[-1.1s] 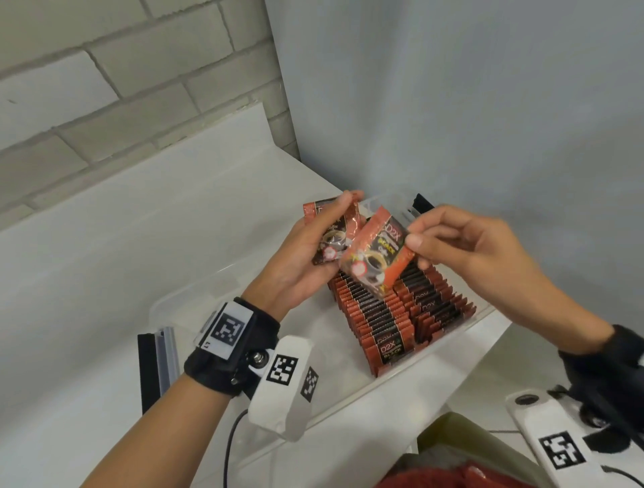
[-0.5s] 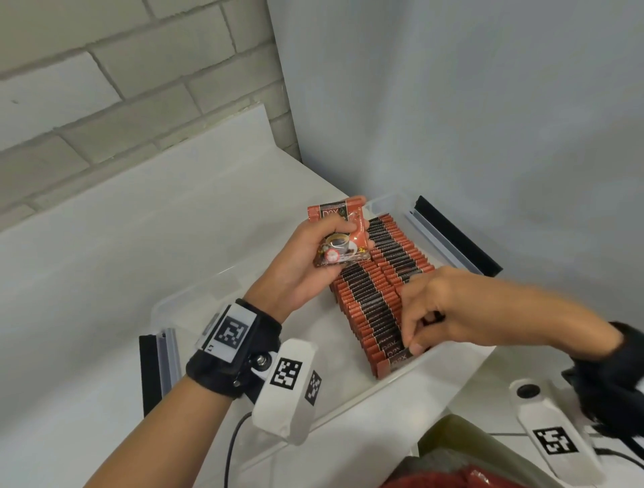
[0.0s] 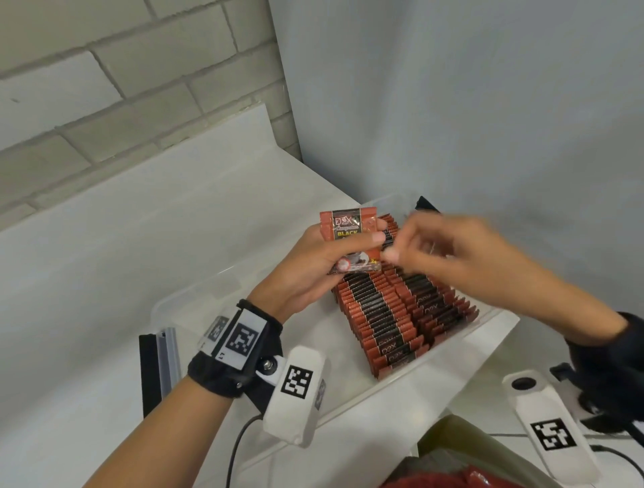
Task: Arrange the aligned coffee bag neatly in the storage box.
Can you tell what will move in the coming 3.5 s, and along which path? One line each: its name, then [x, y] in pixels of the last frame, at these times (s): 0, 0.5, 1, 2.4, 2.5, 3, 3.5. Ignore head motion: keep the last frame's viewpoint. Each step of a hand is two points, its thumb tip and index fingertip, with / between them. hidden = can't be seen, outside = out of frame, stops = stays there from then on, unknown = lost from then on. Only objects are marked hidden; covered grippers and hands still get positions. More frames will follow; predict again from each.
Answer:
red and black coffee sachet: [351, 238] [364, 258] [407, 353] hidden hidden hidden hidden
left hand: [384, 237]/[390, 226] [400, 259]/[398, 261] [343, 281]/[364, 334] [359, 289]/[400, 347] [358, 288]/[398, 343] [356, 289]/[400, 352] [355, 285]/[400, 342]
right hand: [391, 258]/[391, 258] [374, 238]/[374, 238] [413, 342]/[406, 347] [436, 310]/[430, 317] [427, 299]/[414, 303] [423, 352]/[378, 345] [401, 372]/[357, 300]

